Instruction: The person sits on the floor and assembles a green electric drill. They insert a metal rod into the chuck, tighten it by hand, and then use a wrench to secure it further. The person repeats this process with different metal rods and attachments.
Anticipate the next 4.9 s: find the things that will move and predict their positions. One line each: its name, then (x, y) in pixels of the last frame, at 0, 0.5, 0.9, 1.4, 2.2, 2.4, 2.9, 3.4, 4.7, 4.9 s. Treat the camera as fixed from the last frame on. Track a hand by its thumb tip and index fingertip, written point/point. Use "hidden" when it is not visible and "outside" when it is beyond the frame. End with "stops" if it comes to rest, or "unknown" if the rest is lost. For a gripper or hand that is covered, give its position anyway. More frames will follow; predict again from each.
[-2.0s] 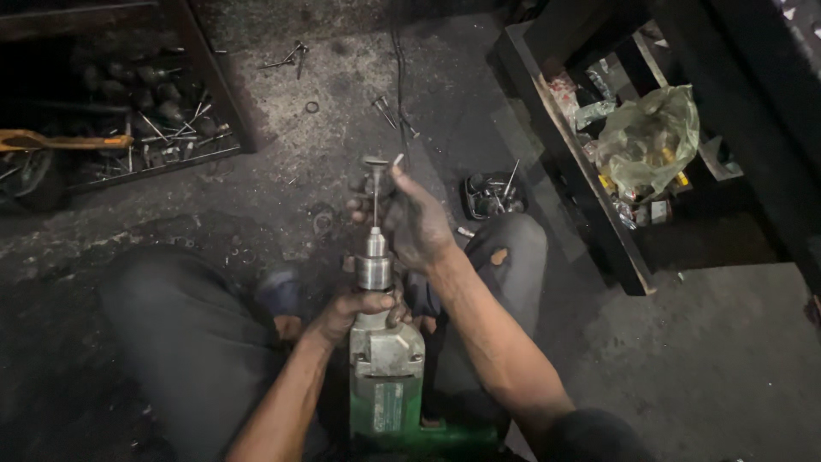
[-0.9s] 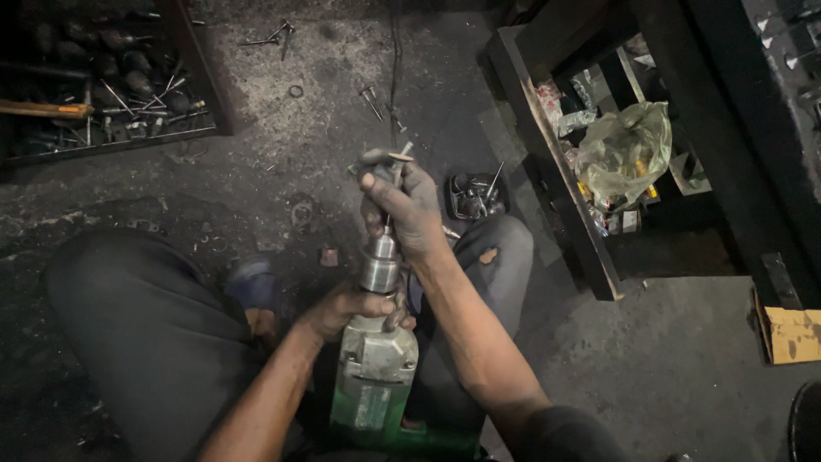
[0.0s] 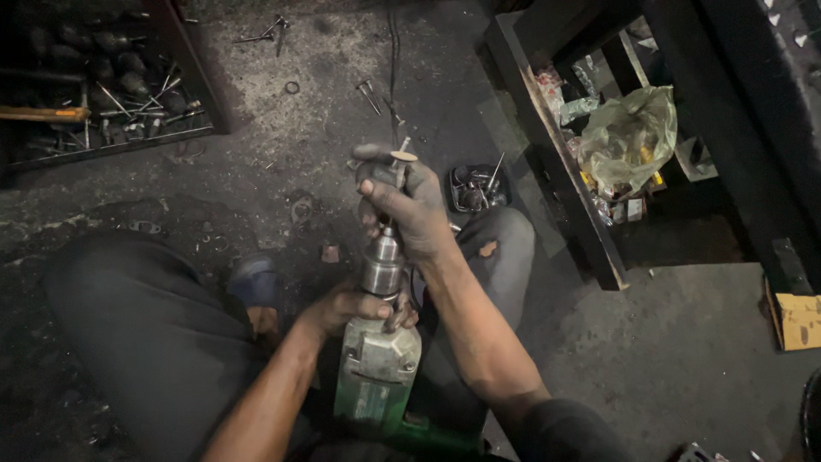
metal engine valve with disc head: (399, 177) (402, 179) (406, 180) (394, 177) (422, 165) (422, 164) (411, 161) (416, 165) (399, 191) (399, 193)
small flat metal tool: (404, 145) (405, 146) (396, 144) (376, 149) (406, 134) (397, 133) (388, 134) (374, 134) (368, 136) (369, 140)
left hand: (382, 313)/(402, 309) (383, 317)/(405, 309) (383, 317)/(405, 311) (382, 311)/(400, 306) (397, 309)/(416, 302) (397, 308)/(417, 302) (394, 300)/(411, 301) (397, 315)/(414, 308) (394, 293)/(405, 295) (393, 295)/(405, 295)
right hand: (363, 191)/(359, 156) (366, 196)/(359, 154) (361, 200)/(353, 149) (366, 192)/(348, 167) (394, 158)/(389, 162) (393, 157)/(383, 161) (397, 157)/(376, 161) (389, 156)/(369, 158) (388, 145)/(365, 160) (389, 149)/(368, 162)

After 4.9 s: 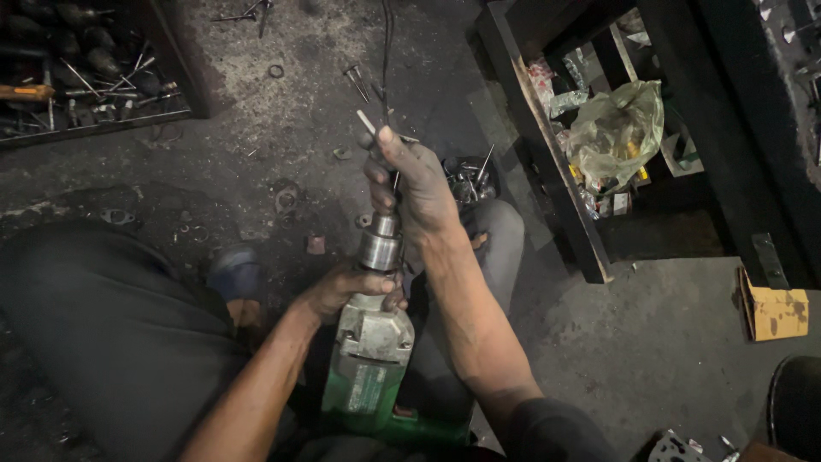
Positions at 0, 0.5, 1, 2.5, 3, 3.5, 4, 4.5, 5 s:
metal engine valve with disc head: (396, 180) (395, 181) (397, 182) (378, 163) (382, 162) (374, 165) stops
small flat metal tool: (367, 123) (364, 123) (363, 117) (399, 135) (392, 135) (397, 149) (390, 156) hidden hidden
left hand: (387, 284)/(398, 285) (387, 285)/(398, 282) (390, 286)/(399, 288) (366, 286)/(384, 285) (370, 287)/(390, 286) (368, 280)/(385, 285) (366, 277)/(387, 280) (367, 272)/(387, 269) (367, 269)/(388, 267)
right hand: (388, 133)/(364, 147) (387, 131)/(360, 147) (383, 120)/(358, 136) (404, 130)/(385, 148) (409, 135)/(392, 141) (416, 133)/(391, 155) (408, 138)/(382, 155) (405, 131)/(377, 152) (403, 129)/(375, 150)

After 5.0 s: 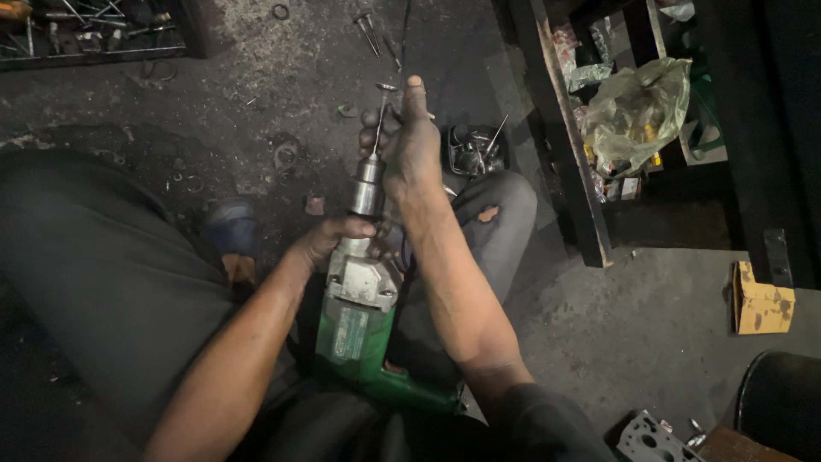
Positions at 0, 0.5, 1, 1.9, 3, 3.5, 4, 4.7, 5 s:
small flat metal tool: hidden hidden (412, 90) (419, 75) (394, 68) (392, 70) (386, 70) (399, 72) (399, 71)
right hand: (420, 80)/(388, 102) (418, 83)/(384, 101) (412, 107)/(392, 102) (403, 95)/(403, 71) (389, 87)/(363, 42) (388, 95)/(360, 45) (397, 93)/(348, 62) (396, 95)/(358, 48) (395, 97)/(367, 34)

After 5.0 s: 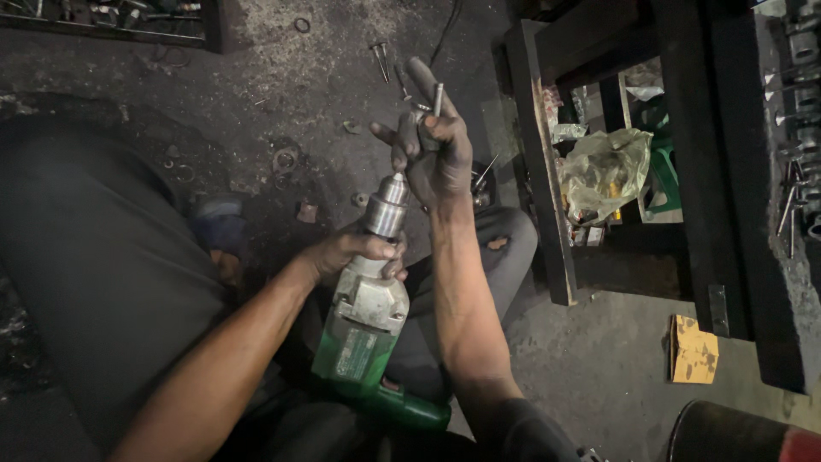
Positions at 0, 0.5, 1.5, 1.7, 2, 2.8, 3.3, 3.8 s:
right hand: (432, 123)/(411, 60) (440, 114)/(429, 83) (437, 105)/(421, 72) (433, 102)/(408, 66) (427, 102)/(405, 63) (423, 98)/(404, 59) (422, 109)/(395, 62) (420, 121)/(399, 69)

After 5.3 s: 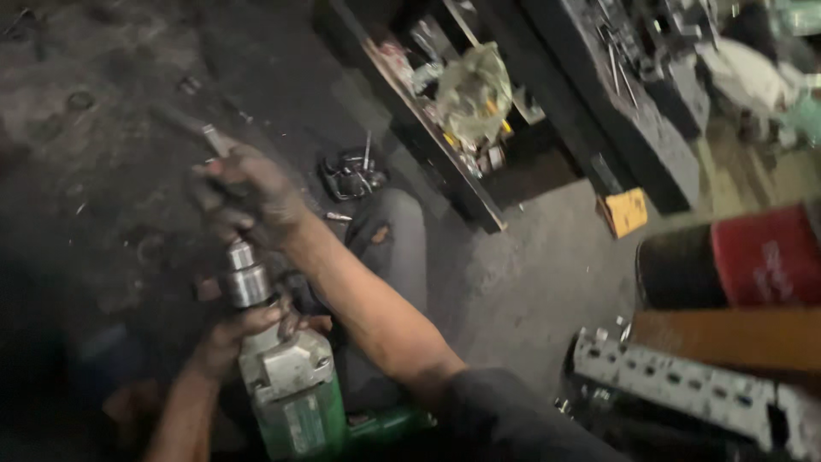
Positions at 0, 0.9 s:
green electric drill: (293, 382) (309, 387)
small flat metal tool: (216, 140) (225, 158)
left hand: (267, 316)/(285, 316) (285, 320)/(298, 315)
right hand: (225, 171)/(203, 156) (240, 182)/(170, 139)

